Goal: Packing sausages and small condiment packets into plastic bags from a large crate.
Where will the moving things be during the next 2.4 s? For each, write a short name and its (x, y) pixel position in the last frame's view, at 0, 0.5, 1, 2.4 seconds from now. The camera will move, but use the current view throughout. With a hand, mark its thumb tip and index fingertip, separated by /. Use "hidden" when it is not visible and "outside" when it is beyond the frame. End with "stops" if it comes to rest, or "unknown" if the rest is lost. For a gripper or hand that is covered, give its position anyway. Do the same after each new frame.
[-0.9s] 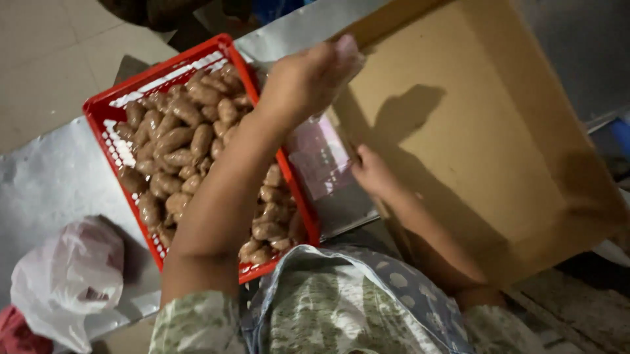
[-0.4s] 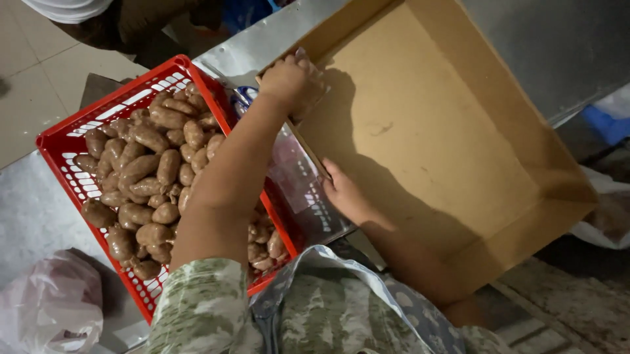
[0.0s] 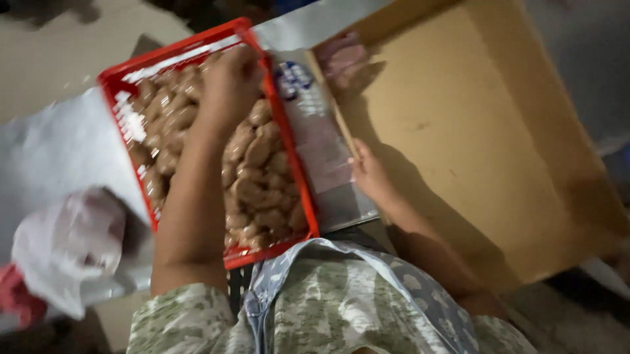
empty pink-printed plastic bag: (324, 155) (324, 155) (324, 140) (212, 64)
left hand: (257, 72)/(259, 68) (125, 194)/(121, 188) (138, 204)/(137, 198) (126, 226)/(125, 222)
right hand: (352, 158)/(354, 139) (334, 158)/(330, 138) (323, 167)/(321, 141) (245, 75)/(225, 41)

